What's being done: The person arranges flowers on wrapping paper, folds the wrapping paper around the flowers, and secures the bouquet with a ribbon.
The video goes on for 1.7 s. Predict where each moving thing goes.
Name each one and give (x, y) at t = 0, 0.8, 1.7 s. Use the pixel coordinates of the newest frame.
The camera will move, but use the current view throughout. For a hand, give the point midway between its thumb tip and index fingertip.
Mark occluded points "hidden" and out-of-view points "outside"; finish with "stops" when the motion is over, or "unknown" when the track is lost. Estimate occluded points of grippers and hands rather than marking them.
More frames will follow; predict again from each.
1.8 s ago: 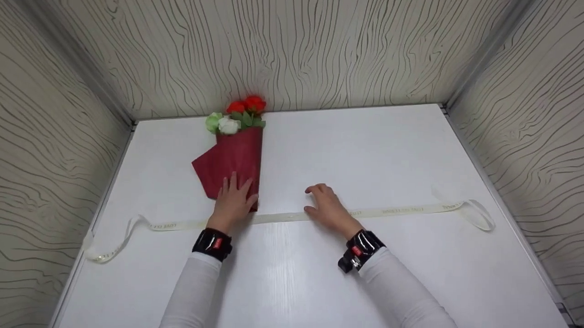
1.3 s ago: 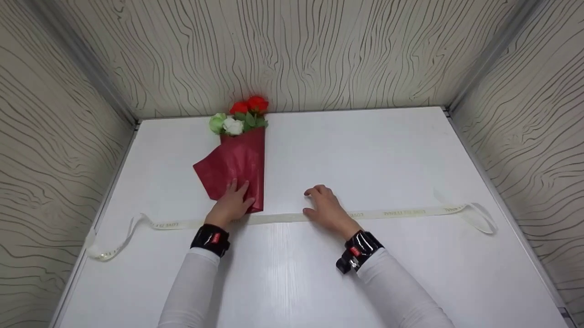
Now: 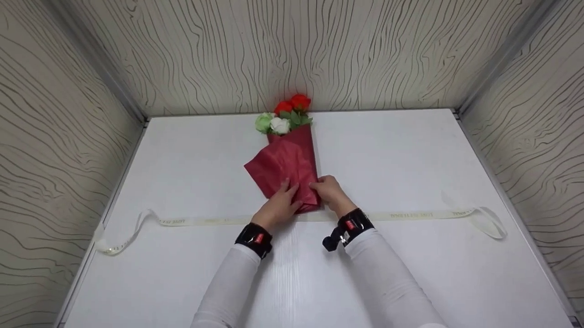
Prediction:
left hand: (307, 200) (302, 200) (298, 188)

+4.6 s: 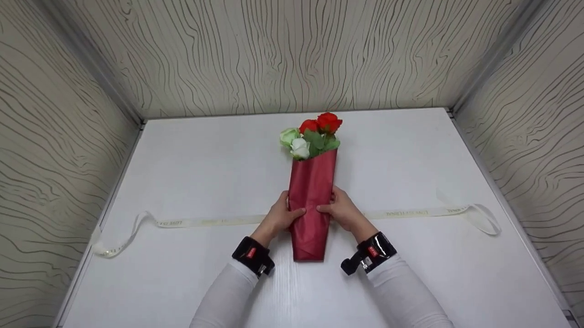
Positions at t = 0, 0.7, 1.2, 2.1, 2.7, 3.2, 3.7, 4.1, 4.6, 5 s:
cream printed ribbon: (299, 218) (299, 210) (299, 210) (299, 199) stops
left hand: (307, 208) (305, 214) (311, 223) (311, 222) (311, 216) (276, 208) (211, 217) (207, 214) (208, 213) (213, 206)
right hand: (325, 206) (324, 211) (332, 209) (324, 221) (324, 215) (369, 209) (427, 216) (425, 212) (422, 210) (425, 202)

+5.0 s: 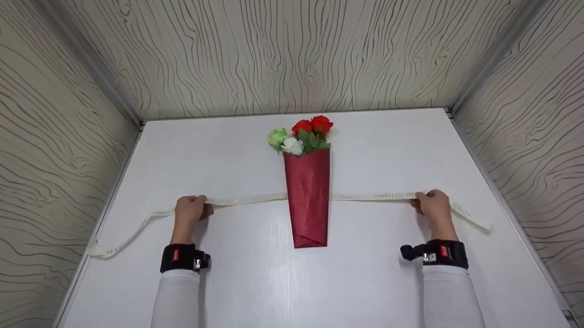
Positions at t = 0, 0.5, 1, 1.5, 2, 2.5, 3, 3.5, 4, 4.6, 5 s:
cream printed ribbon: (299, 196) (300, 196) (299, 197) (299, 196) (299, 196) (298, 196) (299, 196) (299, 196) (332, 184) (322, 181) (319, 185)
left hand: (212, 207) (216, 191) (228, 184) (229, 178) (229, 179) (230, 179) (231, 177) (252, 166) (296, 162) (323, 182) (322, 187)
right hand: (425, 202) (424, 192) (424, 184) (433, 180) (433, 178) (438, 178) (438, 172) (407, 154) (345, 158) (323, 171) (320, 174)

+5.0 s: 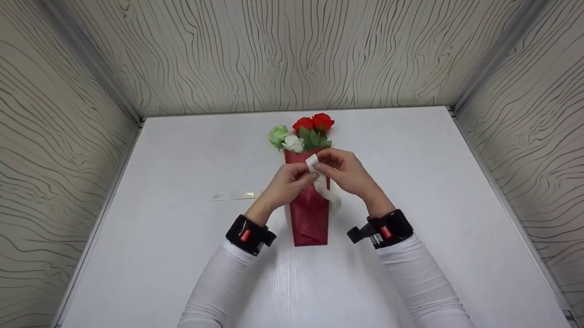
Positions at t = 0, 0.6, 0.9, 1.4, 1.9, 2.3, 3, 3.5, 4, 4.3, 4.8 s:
cream printed ribbon: (320, 183) (320, 185) (321, 179) (318, 177) (318, 177) (318, 174) (315, 172) (312, 165) (313, 173) (311, 176) (311, 188)
left hand: (323, 186) (324, 189) (320, 186) (314, 182) (310, 177) (322, 190) (315, 186) (301, 177) (267, 178) (257, 181) (238, 196)
right hand: (321, 172) (327, 186) (333, 177) (332, 177) (333, 178) (333, 178) (334, 179) (349, 174) (376, 167) (385, 169) (400, 185)

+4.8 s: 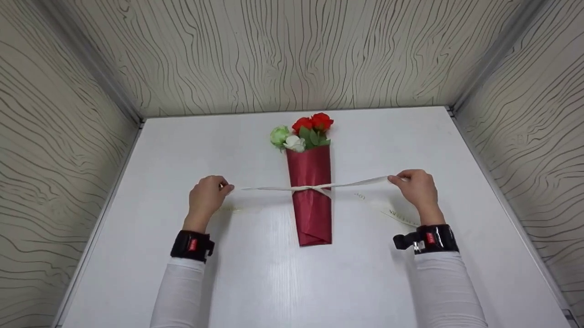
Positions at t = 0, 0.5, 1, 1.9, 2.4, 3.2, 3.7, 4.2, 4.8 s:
left hand: (238, 196) (226, 209) (214, 215) (204, 217) (209, 214) (281, 210) (278, 224) (271, 209) (304, 196)
right hand: (399, 185) (402, 196) (413, 195) (421, 188) (410, 192) (357, 203) (357, 202) unknown

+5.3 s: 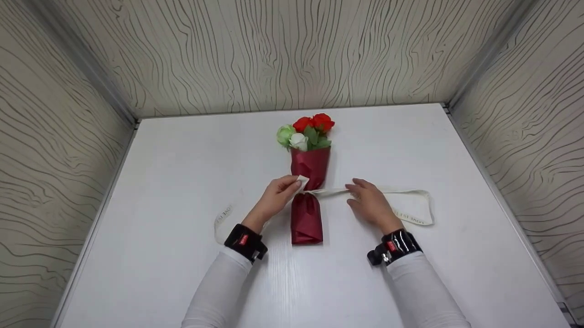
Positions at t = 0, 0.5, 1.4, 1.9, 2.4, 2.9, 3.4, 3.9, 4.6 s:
left hand: (310, 191) (307, 187) (309, 194) (312, 201) (313, 205) (314, 209) (316, 212) (316, 212) (316, 202)
right hand: (354, 200) (355, 200) (388, 202) (389, 208) (384, 188) (351, 154) (300, 162) (300, 165) (319, 199)

